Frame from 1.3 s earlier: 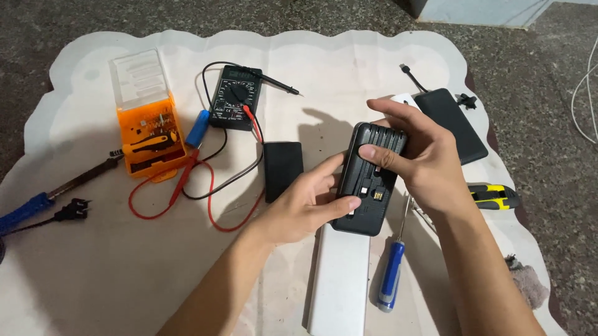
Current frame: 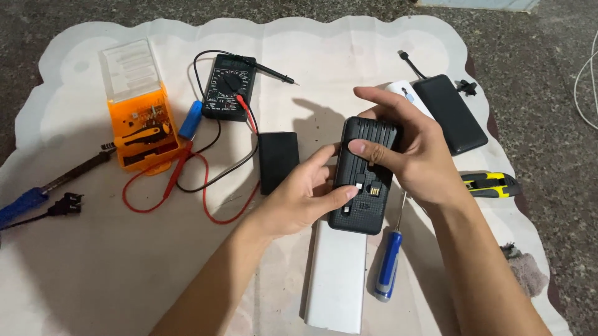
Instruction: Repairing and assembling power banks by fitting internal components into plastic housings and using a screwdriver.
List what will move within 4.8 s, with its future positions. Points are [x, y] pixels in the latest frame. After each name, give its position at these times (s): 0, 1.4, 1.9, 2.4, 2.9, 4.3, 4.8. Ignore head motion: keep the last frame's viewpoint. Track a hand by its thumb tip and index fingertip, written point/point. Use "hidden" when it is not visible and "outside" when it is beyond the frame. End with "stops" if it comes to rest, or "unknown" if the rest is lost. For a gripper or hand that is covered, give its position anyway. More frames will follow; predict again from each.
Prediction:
black power bank with built-in cables: [365, 175] [370, 163] [372, 161] [339, 125] [325, 121] [327, 117] [339, 125]
left hand: [354, 188]/[357, 151] [357, 182]/[364, 144] [351, 174]/[361, 139] [321, 146]/[319, 112] [319, 137]/[309, 109] [321, 144]/[302, 104] [323, 142]/[319, 107]
right hand: [353, 145]/[357, 95] [368, 130]/[374, 91] [370, 122]/[376, 88] [318, 160]/[333, 124] [313, 160]/[325, 154] [344, 130]/[339, 111] [357, 120]/[358, 144]

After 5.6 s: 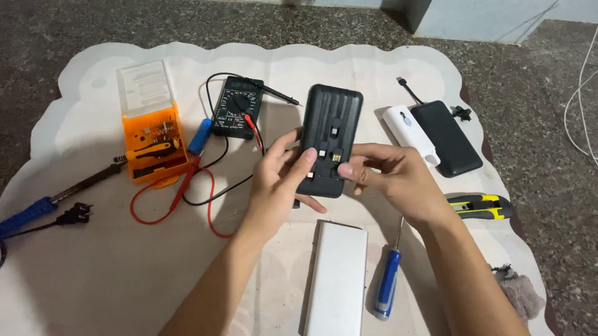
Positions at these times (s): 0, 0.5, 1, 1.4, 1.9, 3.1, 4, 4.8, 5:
black power bank with built-in cables: [329, 141] [319, 134] [324, 141] [329, 146] [352, 155] [335, 176] [340, 187] [379, 185] [404, 189]
left hand: [311, 151]/[307, 129] [300, 143]/[298, 125] [324, 167]/[302, 130] [319, 158]/[310, 136] [283, 152]/[274, 132] [326, 190]/[309, 134] [300, 142]/[308, 148] [301, 155]/[300, 177] [382, 253]/[314, 225]
right hand: [340, 172]/[341, 155] [346, 170]/[342, 159] [346, 173]/[339, 161] [335, 167]/[343, 146] [358, 155]/[371, 146] [337, 173]/[336, 156] [336, 169]/[332, 137] [421, 124]/[414, 133] [451, 115]/[437, 120]

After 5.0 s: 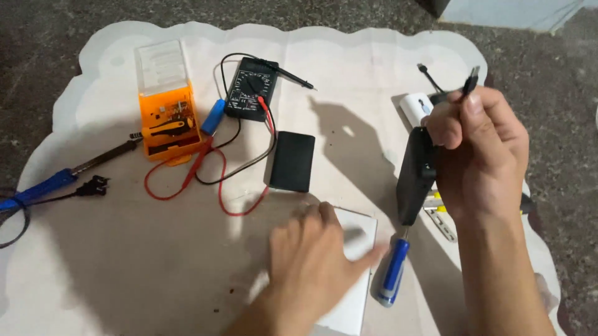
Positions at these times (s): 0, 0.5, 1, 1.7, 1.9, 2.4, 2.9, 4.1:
black power bank with built-in cables: [415, 176] [431, 194] [417, 198] [398, 175] [390, 168] [379, 174] [366, 181] [367, 135]
silver power bank: [351, 271] [342, 262] [358, 278] [334, 187] [325, 177] [314, 169] [309, 170] [339, 217]
left hand: [388, 243]/[321, 212] [362, 268]/[333, 263] [397, 297]/[342, 274] [369, 192]/[351, 179] [345, 169]/[337, 183] [351, 169]/[332, 140] [344, 158]/[334, 137] [352, 168]/[350, 167]
right hand: [471, 100]/[455, 105] [459, 114]/[452, 123] [441, 119]/[422, 122] [415, 132]/[415, 135] [411, 129]/[419, 139] [401, 145]/[399, 146] [371, 165]/[371, 165] [472, 107]/[488, 96]

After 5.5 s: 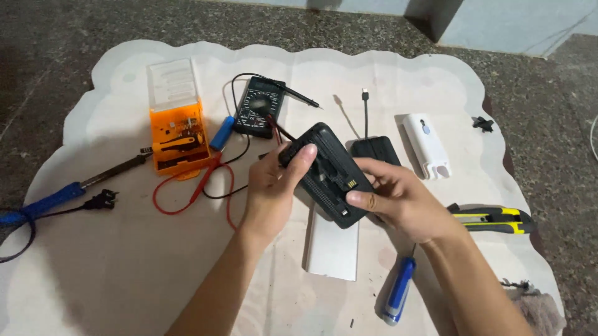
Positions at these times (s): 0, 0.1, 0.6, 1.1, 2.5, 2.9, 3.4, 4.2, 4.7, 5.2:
black power bank with built-in cables: [377, 155] [377, 155] [373, 162] [368, 111] [363, 98] stops
black power bank with built-in cables: [329, 175] [324, 175] [239, 167] [230, 169] [252, 160] [256, 160] [255, 162] [258, 155] [317, 177] [337, 176]
silver power bank: [334, 241] [334, 241] [334, 241] [334, 241] [334, 241] [334, 241] [364, 212] [431, 90] stops
small black rectangular case: [299, 167] [299, 167] [299, 167] [299, 167] [373, 77] [366, 80] stops
left hand: [311, 150]/[315, 157] [311, 149]/[313, 162] [196, 111]/[220, 119] [222, 103]/[237, 109] [245, 108]/[256, 122] [252, 118]/[259, 132] [246, 112]/[252, 129] [263, 119]/[281, 124] [316, 140]/[336, 166] [325, 146]/[372, 184]
right hand: [351, 199]/[340, 159] [341, 199]/[332, 164] [336, 186]/[361, 164] [344, 112]/[391, 99] [362, 97]/[376, 61] [369, 85]/[399, 62] [345, 211]/[367, 157] [412, 78]/[427, 54] [352, 158]/[349, 144] [371, 153]/[368, 145]

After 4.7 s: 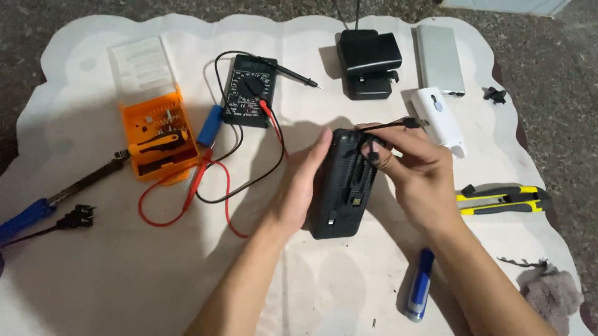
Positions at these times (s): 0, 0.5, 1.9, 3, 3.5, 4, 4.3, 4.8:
black power bank with built-in cables: [343, 184] [354, 181] [356, 180] [307, 156] [317, 160] [319, 162] [314, 160] [326, 170]
blue-handled screwdriver: [423, 268] [423, 268] [423, 268] [423, 268] [380, 269] [346, 257] [341, 240] [383, 261]
left hand: [327, 131]/[350, 158] [339, 138]/[392, 177] [351, 146]/[370, 144] [274, 117]/[329, 118] [291, 118]/[345, 127] [298, 121]/[341, 127] [281, 121]/[336, 127] [307, 127]/[360, 141]
right hand: [368, 148]/[364, 132] [390, 141]/[385, 132] [371, 149]/[374, 122] [410, 268]/[436, 253] [387, 283]/[371, 264] [343, 263]/[339, 235] [340, 250]/[339, 222] [383, 270]/[373, 243]

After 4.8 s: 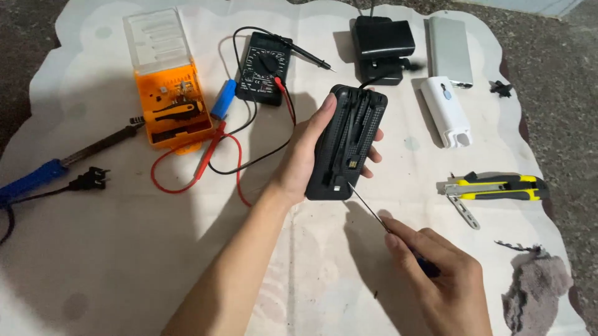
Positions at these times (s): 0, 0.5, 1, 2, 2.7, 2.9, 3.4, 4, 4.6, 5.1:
black power bank with built-in cables: [345, 143] [356, 174] [368, 194] [380, 221] [367, 216] [367, 221] [366, 225] [368, 230] [384, 239] [388, 234]
blue-handled screwdriver: [392, 234] [468, 239] [461, 250] [488, 315] [430, 288] [424, 288] [470, 276] [474, 257] [478, 267] [481, 252]
left hand: [331, 98]/[378, 117] [355, 180]/[389, 150] [357, 240]/[395, 184] [372, 267]/[411, 220] [339, 258]/[389, 212] [335, 260]/[389, 215] [336, 266]/[392, 223] [335, 273]/[393, 230] [381, 282]/[415, 236] [385, 271]/[421, 235]
right hand: [392, 243]/[383, 218] [464, 255]/[457, 222] [477, 275]/[465, 245] outside/[459, 281] [444, 297]/[434, 278] [443, 301]/[427, 282] [482, 293]/[473, 268] [503, 283]/[471, 250] [488, 288]/[478, 264] [492, 265]/[482, 249]

